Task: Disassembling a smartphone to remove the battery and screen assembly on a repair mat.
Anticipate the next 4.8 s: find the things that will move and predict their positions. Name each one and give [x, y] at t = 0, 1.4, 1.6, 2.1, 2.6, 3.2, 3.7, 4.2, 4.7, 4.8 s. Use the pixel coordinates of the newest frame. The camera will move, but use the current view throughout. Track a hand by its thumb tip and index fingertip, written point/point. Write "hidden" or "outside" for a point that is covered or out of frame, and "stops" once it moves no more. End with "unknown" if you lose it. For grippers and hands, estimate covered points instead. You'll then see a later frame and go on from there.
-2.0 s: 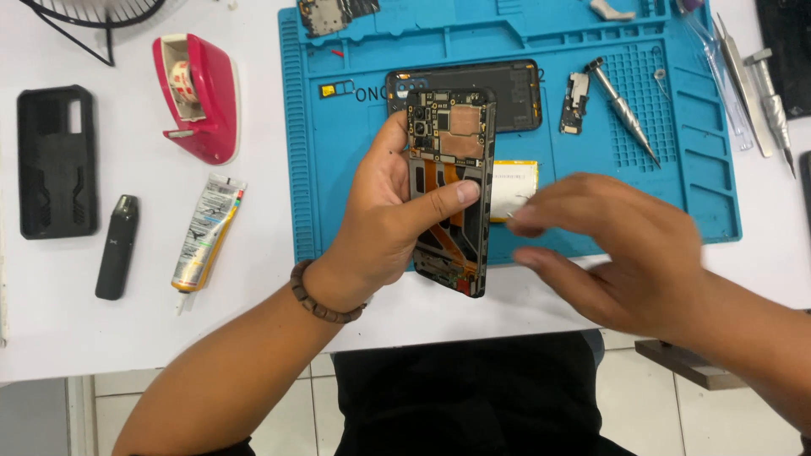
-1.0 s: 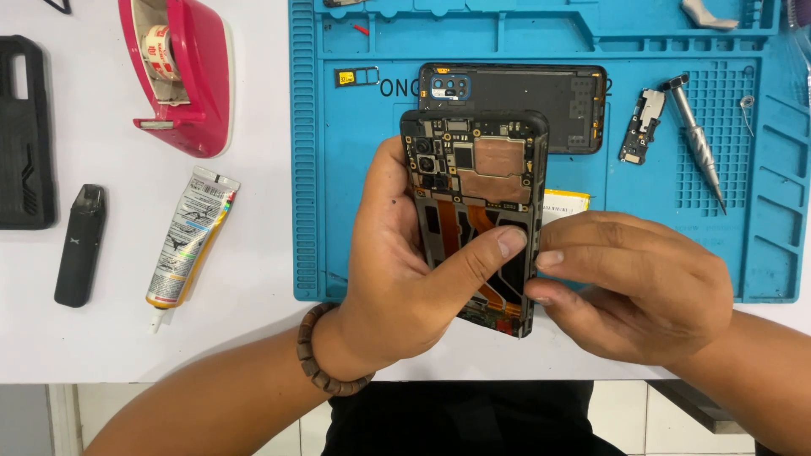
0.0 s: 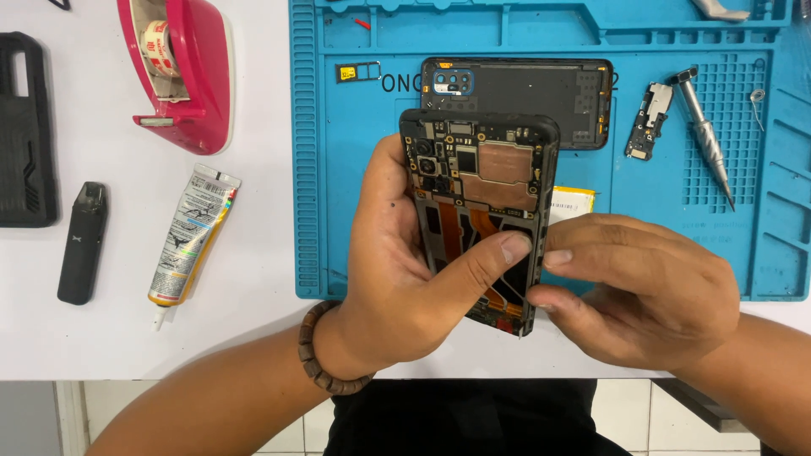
smartphone chassis with exposed circuit board: [478, 219] [480, 207] [481, 208] [481, 210] [468, 201] [485, 210] [485, 210] [504, 221] [492, 219] [494, 221]
left hand: [514, 239]/[468, 153] [514, 221]/[472, 139] [513, 217]/[475, 142] [510, 215]/[474, 144] [499, 208]/[465, 133] [522, 227]/[485, 142] [527, 231]/[471, 150] [538, 243]/[495, 157] [518, 218]/[500, 127] [519, 219]/[501, 130]
right hand: [534, 299]/[557, 260] [540, 269]/[543, 254] [546, 263]/[541, 252] [566, 250]/[552, 264] [574, 271]/[556, 279] [547, 262]/[553, 246] [546, 248]/[552, 246] [564, 252]/[570, 256] [555, 269]/[563, 260] [550, 273]/[561, 263]

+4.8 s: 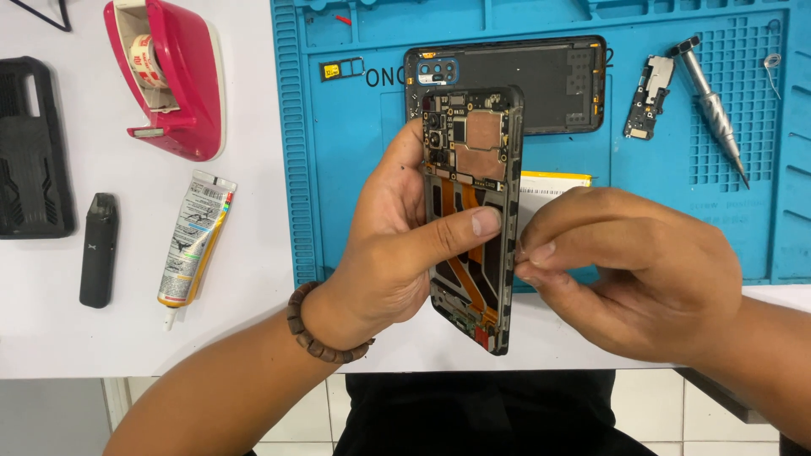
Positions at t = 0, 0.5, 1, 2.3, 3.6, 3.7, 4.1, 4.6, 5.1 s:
smartphone chassis with exposed circuit board: [470, 215] [463, 211] [462, 220] [453, 208] [443, 200] [440, 205] [443, 201] [438, 194] [435, 194]
left hand: [491, 213]/[475, 121] [487, 209]/[466, 129] [485, 218]/[464, 139] [481, 209]/[450, 137] [474, 212]/[428, 134] [477, 217]/[422, 132] [485, 213]/[424, 140] [478, 203]/[421, 137] [481, 205]/[416, 146]
right hand: [532, 266]/[540, 255] [524, 258]/[522, 250] [526, 272]/[529, 252] [523, 255]/[518, 245] [510, 285]/[518, 239] [509, 275]/[519, 243] [520, 243]/[536, 250] [509, 275]/[529, 226] [525, 224]/[531, 234]

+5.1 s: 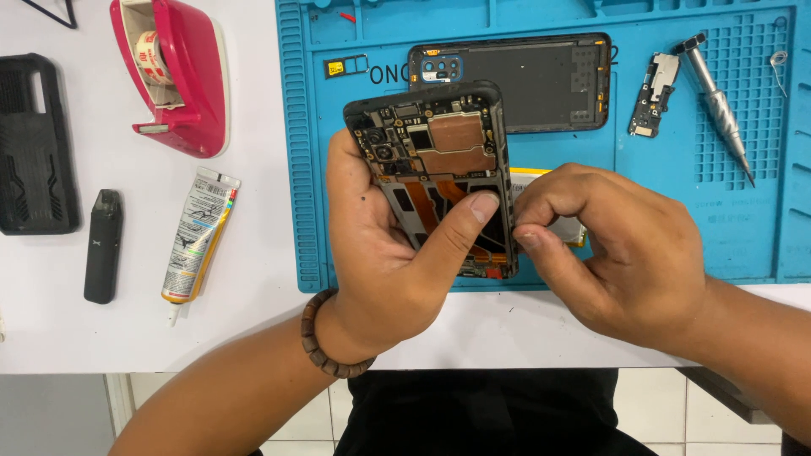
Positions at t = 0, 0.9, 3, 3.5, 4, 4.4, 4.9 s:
smartphone chassis with exposed circuit board: [440, 190] [446, 202] [474, 202] [473, 209] [511, 243] [473, 213] [518, 245]
phone screen panel with copper-coloured back: hidden hidden hidden hidden hidden [457, 206] [515, 249]
left hand: [486, 200]/[421, 141] [470, 204]/[436, 131] [480, 205]/[473, 125] [400, 158]/[522, 145] [503, 271]/[434, 60] [495, 308]/[345, 69] [516, 286]/[445, 224]
right hand: [530, 221]/[536, 231] [535, 268]/[528, 270] unknown

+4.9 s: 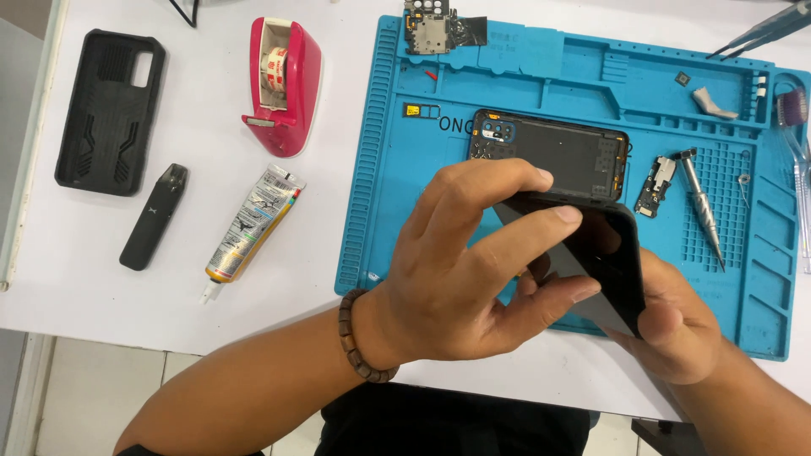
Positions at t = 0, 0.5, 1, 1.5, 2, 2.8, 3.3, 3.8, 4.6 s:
smartphone chassis with exposed circuit board: [585, 256] [589, 258] [585, 254] [577, 252] [574, 245] [589, 210] [612, 207] [624, 210] [662, 173]
phone screen panel with copper-coloured back: [583, 258] [587, 259] [580, 256] [568, 257] [566, 255] [577, 228] [571, 229] [578, 228] [465, 195]
left hand: [588, 280]/[562, 221] [586, 292]/[570, 217] [563, 268]/[564, 209] [556, 272]/[544, 219] [562, 272]/[534, 232] [575, 263]/[543, 151] [554, 240]/[532, 135] [556, 247]/[542, 138] [409, 122]/[487, 80]
right hand: [659, 312]/[551, 269] [649, 323]/[558, 261] [630, 325]/[569, 248] [623, 323]/[563, 252] [620, 321]/[544, 247] [628, 295]/[588, 205] [683, 264]/[613, 213] [687, 275]/[608, 221] [693, 223]/[632, 163]

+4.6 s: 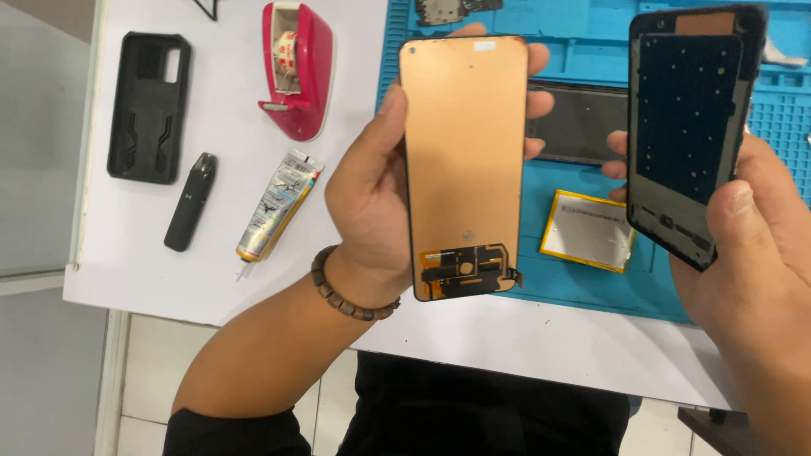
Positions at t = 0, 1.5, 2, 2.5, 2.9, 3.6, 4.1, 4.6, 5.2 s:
smartphone chassis with exposed circuit board: [688, 133] hidden hidden hidden hidden hidden [520, 247] stops
phone screen panel with copper-coloured back: [464, 167] [486, 188] [498, 199] [499, 206] [523, 230] [524, 240] [539, 242] [552, 235] [560, 237]
left hand: [399, 93]/[485, 44] [500, 156]/[512, 116] [486, 139]/[512, 129] [513, 160]/[515, 155] [531, 178]/[533, 183] [522, 174]/[524, 192] [524, 199]/[547, 181] [548, 233]/[573, 195] [562, 245]/[588, 206]
right hand: [717, 186]/[658, 125] [499, 283]/[515, 231] [500, 282]/[519, 243] [561, 264]/[539, 237] [558, 269]/[554, 249] [575, 261]/[564, 256] [586, 266]/[564, 253] [581, 272]/[557, 250] [574, 269]/[550, 266]

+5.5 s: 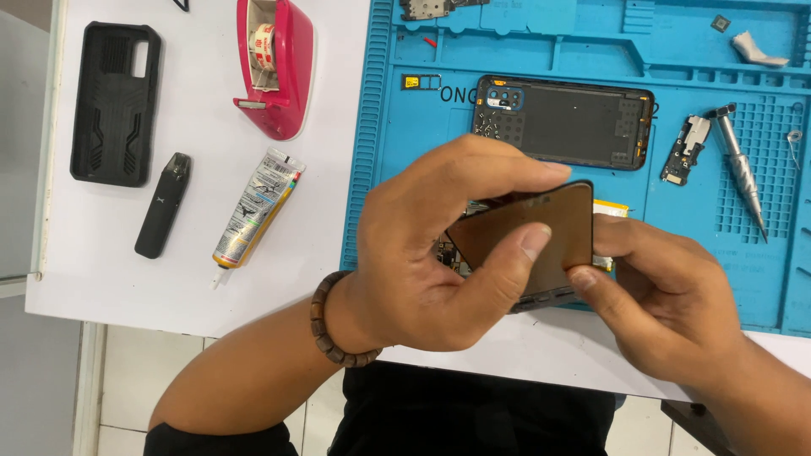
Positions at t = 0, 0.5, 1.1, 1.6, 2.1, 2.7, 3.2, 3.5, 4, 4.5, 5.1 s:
phone screen panel with copper-coloured back: [530, 248] [558, 235] [557, 236] [563, 238] [561, 234] [551, 236] [554, 237] [560, 241] [569, 236] [586, 221] [574, 194]
left hand: [528, 229]/[553, 180] [502, 149]/[538, 138] [487, 164]/[531, 160] [508, 151]/[530, 137] [513, 154]/[539, 144] [484, 155]/[519, 171] [455, 135]/[463, 125] [403, 141]/[426, 96] [446, 126]/[463, 113] [480, 195]/[509, 160] [564, 218]/[546, 176]
right hand: [580, 272]/[567, 252] [604, 260]/[597, 247] [606, 262]/[598, 246] [619, 258]/[610, 254] [611, 257]/[606, 245] [601, 260]/[592, 250] [623, 261]/[608, 247] [628, 266]/[609, 251] [633, 261]/[615, 239] [642, 252]/[624, 220] [625, 243]/[610, 217]

